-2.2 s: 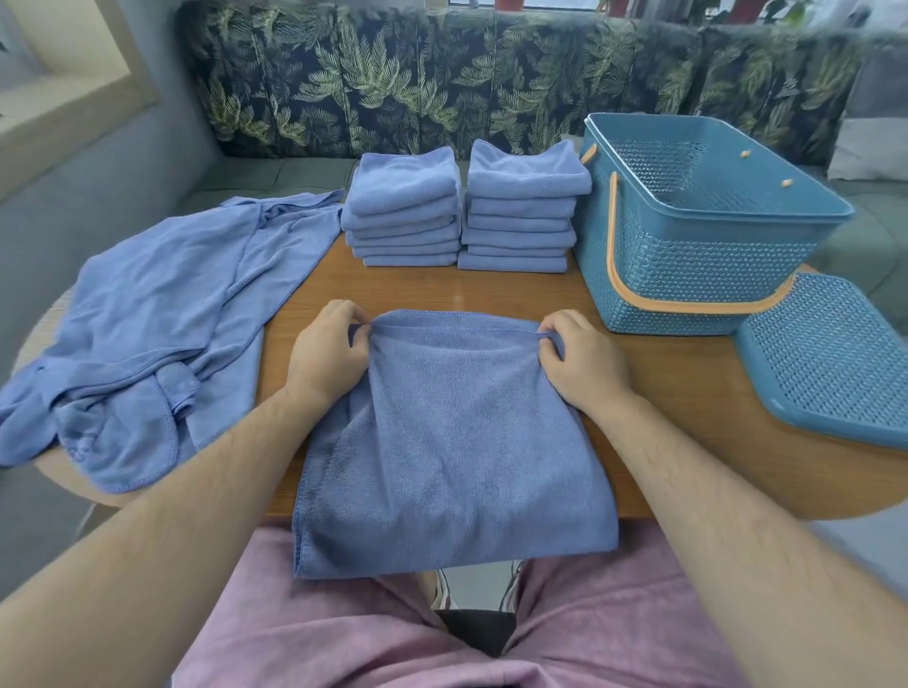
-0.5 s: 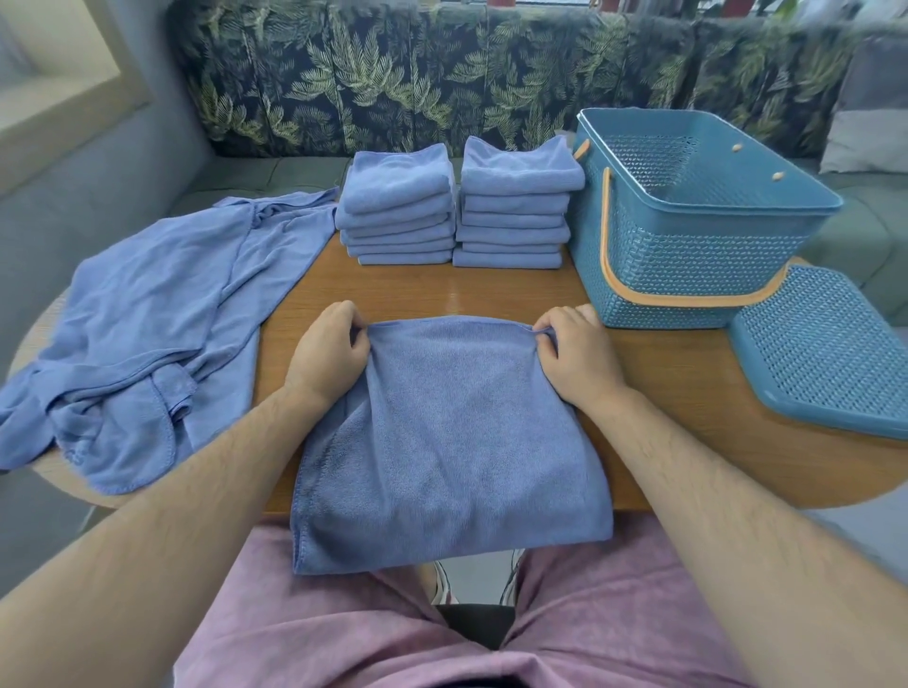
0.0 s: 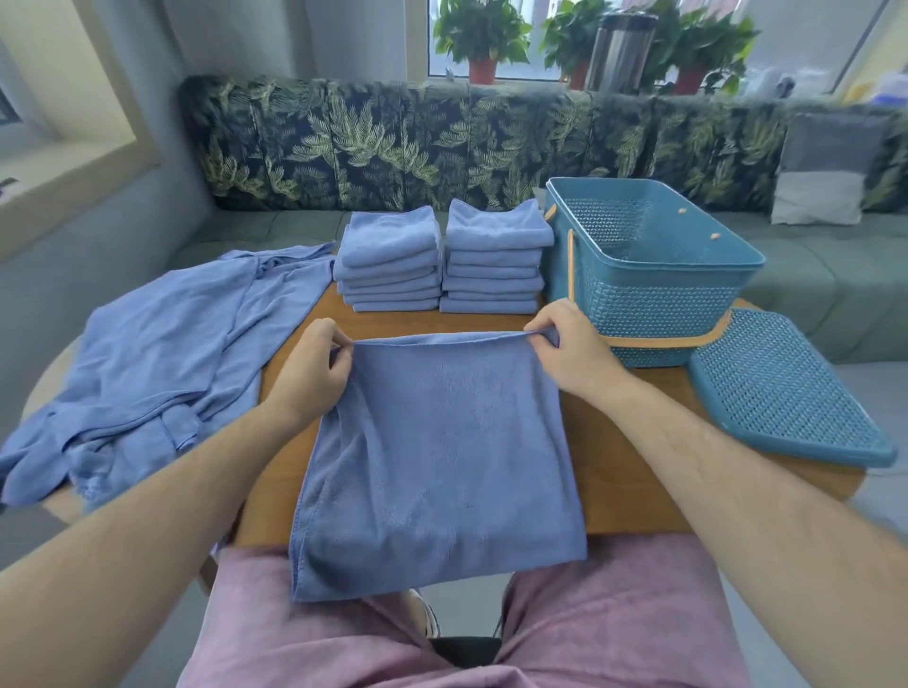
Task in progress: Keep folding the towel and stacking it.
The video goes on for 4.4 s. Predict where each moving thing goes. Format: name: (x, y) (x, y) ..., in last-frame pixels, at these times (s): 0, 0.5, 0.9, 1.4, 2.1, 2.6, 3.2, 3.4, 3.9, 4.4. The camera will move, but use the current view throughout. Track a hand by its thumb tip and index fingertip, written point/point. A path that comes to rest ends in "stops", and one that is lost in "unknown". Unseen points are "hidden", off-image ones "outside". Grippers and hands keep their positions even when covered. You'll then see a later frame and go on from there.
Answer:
blue towel: (440, 461) (437, 477) (436, 479) (436, 472) (433, 307) (446, 270) (440, 239) (436, 246) (445, 435) (441, 405)
left hand: (345, 348)/(345, 350) (350, 362)/(349, 367) (351, 374)/(351, 374) (344, 371)/(347, 371) (289, 173)/(288, 171) (253, 94)/(257, 78) (278, 116)/(284, 122) (279, 175)/(284, 184) (323, 383)/(324, 391) (350, 354)/(349, 359)
right hand: (539, 337)/(531, 333) (525, 380)/(513, 386) (520, 396)/(510, 398) (521, 347)/(517, 349) (566, 170)/(571, 187) (627, 96)/(620, 99) (592, 133)/(576, 134) (580, 211)/(571, 213) (569, 407)/(563, 401) (527, 360)/(525, 365)

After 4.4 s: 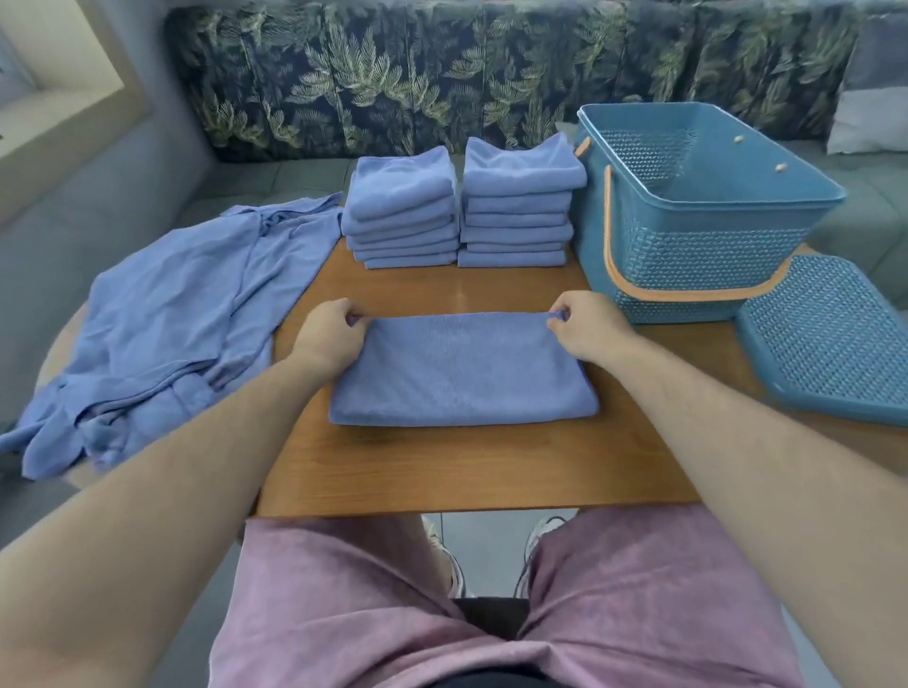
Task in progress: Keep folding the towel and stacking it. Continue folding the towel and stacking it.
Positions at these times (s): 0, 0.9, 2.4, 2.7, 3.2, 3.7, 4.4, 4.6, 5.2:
blue towel: (463, 369) (456, 368) (485, 415) (484, 384) (473, 363) (472, 358) (401, 168) stops
left hand: (364, 316)/(363, 322) (404, 338)/(401, 312) (425, 475)/(442, 453) (408, 368)/(431, 378) (442, 336)/(431, 318) (438, 368)/(440, 333) (363, 170)/(353, 164) (387, 158)/(382, 145) (274, 214)/(284, 216)
right hand: (556, 318)/(553, 324) (518, 342)/(530, 312) (559, 466)/(545, 434) (572, 362)/(542, 371) (514, 349)/(519, 324) (526, 358)/(509, 329) (438, 153)/(444, 157) (415, 145)/(414, 129) (285, 214)/(286, 207)

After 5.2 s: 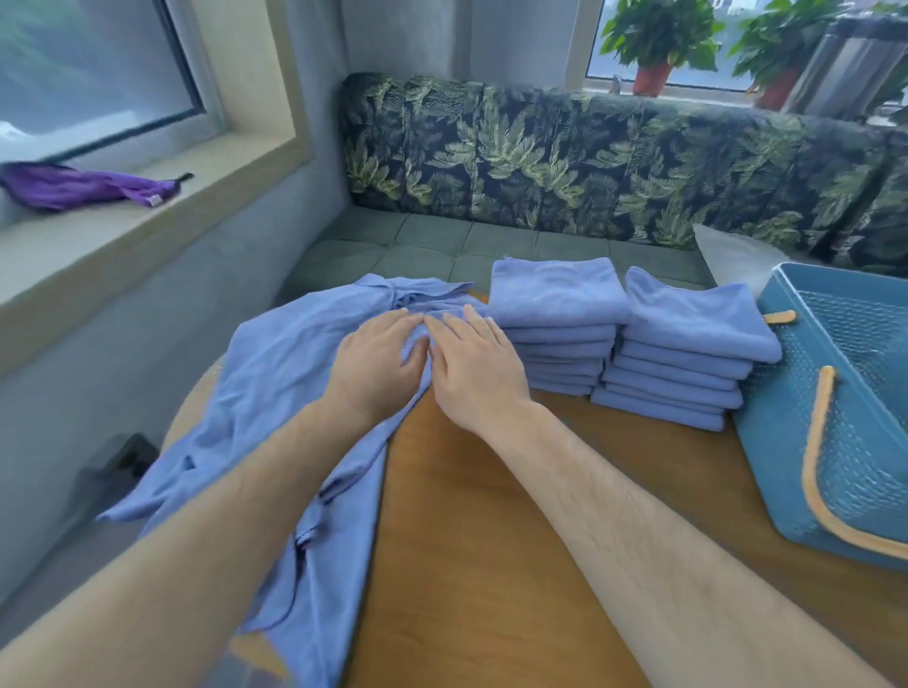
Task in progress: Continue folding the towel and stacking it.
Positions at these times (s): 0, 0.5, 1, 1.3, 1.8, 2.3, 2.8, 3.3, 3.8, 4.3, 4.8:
blue towel with lettering: (298, 362) (298, 362) (346, 379) (375, 408) (510, 490) (552, 511) (592, 468) (678, 457) (730, 607) (708, 399) (630, 533)
left hand: (424, 336)/(429, 330) (292, 401)/(298, 398) (347, 415)/(349, 402) (393, 450)/(386, 452) (512, 473)/(479, 438) (542, 468)/(523, 472) (553, 259)/(512, 273) (599, 82)/(519, 113) (651, 231)/(614, 127) (578, 102)/(541, 123) (482, 459)/(478, 474)
right hand: (437, 343)/(434, 322) (355, 420)/(357, 387) (378, 378)/(381, 409) (411, 409)/(419, 411) (627, 472)/(622, 472) (649, 555)/(646, 582) (851, 371)/(872, 373) outside outside outside (840, 585)/(840, 597)

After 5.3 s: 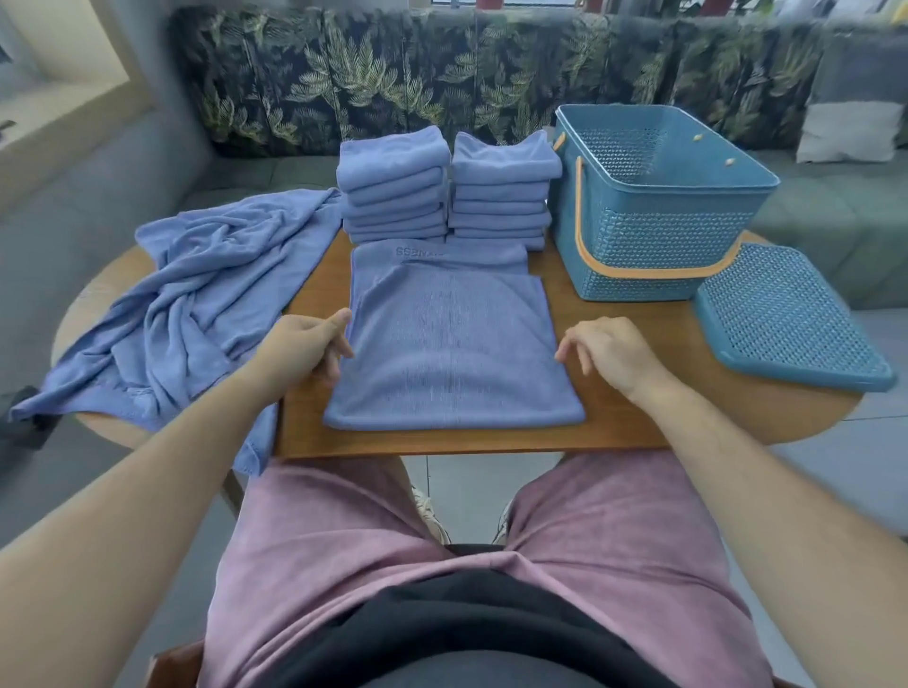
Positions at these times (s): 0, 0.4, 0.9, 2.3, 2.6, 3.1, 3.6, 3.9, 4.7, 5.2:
blue towel with lettering: (451, 343) (451, 339) (456, 383) (458, 398) (458, 404) (457, 406) (457, 408) (456, 400) (453, 385) (444, 194)
left hand: (351, 312)/(348, 356) (452, 350)/(441, 317) (455, 345)/(447, 313) (378, 302)/(370, 309) (377, 300)/(370, 304) (376, 302)/(369, 304) (371, 303)/(367, 305) (368, 292)/(365, 293) (348, 264)/(352, 269) (298, 38)/(298, 44)
right hand: (573, 336)/(566, 369) (464, 356)/(473, 316) (475, 351)/(480, 315) (533, 306)/(528, 300) (531, 309)/(533, 306) (538, 305)/(536, 305) (540, 305)/(539, 305) (543, 296)/(542, 294) (553, 269)/(544, 266) (589, 36)/(578, 52)

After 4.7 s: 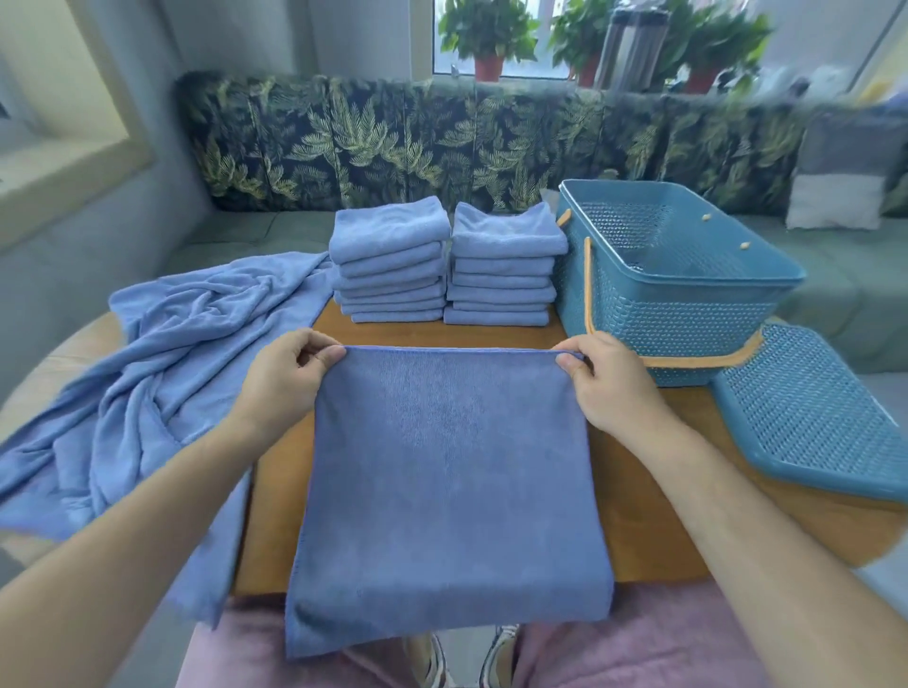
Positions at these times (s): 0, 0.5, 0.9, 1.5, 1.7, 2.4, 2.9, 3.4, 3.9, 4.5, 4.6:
blue towel with lettering: (451, 489) (446, 285) (457, 258) (457, 427) (453, 402) (451, 395) (450, 393) (444, 393) (453, 417) (468, 438) (467, 439)
left hand: (337, 347)/(341, 353) (290, 121)/(290, 127) (292, 203)/(295, 207) (344, 368)/(346, 376) (354, 337)/(353, 343) (361, 339)/(361, 346) (429, 368)/(424, 344) (409, 367)/(401, 340) (390, 444)/(376, 447) (401, 550)/(415, 524) (393, 559)/(412, 523)
right hand: (564, 356)/(553, 352) (606, 126)/(595, 142) (619, 225)/(611, 229) (573, 383)/(569, 390) (552, 348)/(548, 354) (550, 364)/(544, 345) (480, 372)/(489, 348) (446, 401)/(445, 389) (473, 458)/(469, 446) (567, 549)/(529, 517) (557, 542)/(531, 515)

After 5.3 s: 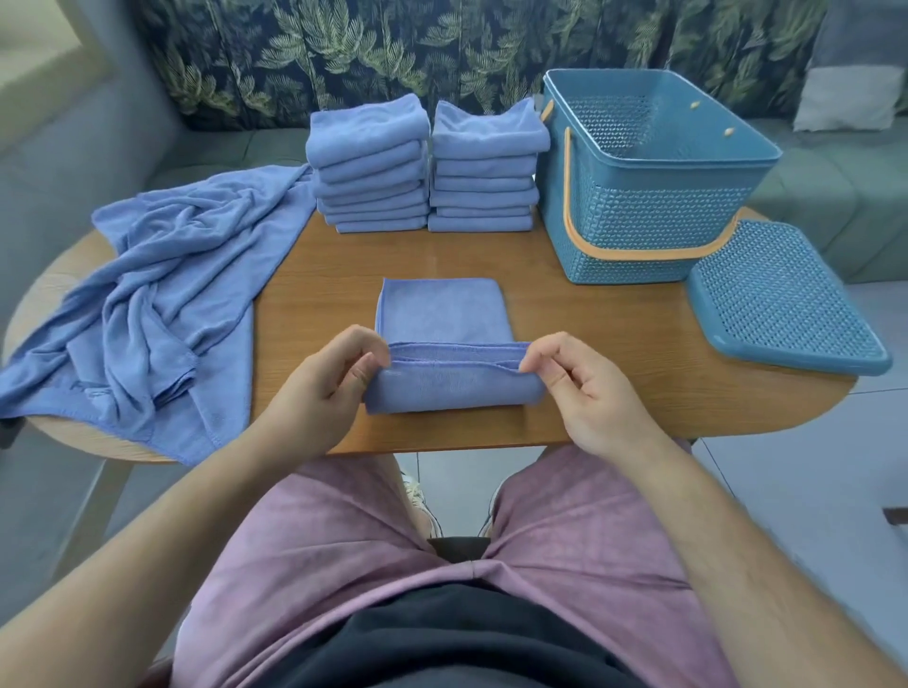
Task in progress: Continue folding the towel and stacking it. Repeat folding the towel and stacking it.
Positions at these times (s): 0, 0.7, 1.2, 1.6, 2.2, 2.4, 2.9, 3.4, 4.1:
blue towel with lettering: (450, 352) (442, 311) (441, 312) (441, 312) (460, 178) (482, 68) (483, 103) stops
left hand: (373, 358)/(386, 368) (390, 278)/(398, 274) (444, 298)/(442, 275) (414, 313)/(400, 290) (408, 185)/(420, 146) (434, 74)/(441, 37) (458, 94)/(463, 84) (457, 137)/(474, 136) (190, 251)/(197, 231)
right hand: (538, 357)/(524, 368) (503, 288)/(492, 285) (461, 295)/(450, 271) (482, 322)/(491, 301) (510, 195)/(496, 164) (541, 74)/(523, 52) (516, 100)/(508, 79) (499, 153)/(489, 126) (235, 229)/(227, 212)

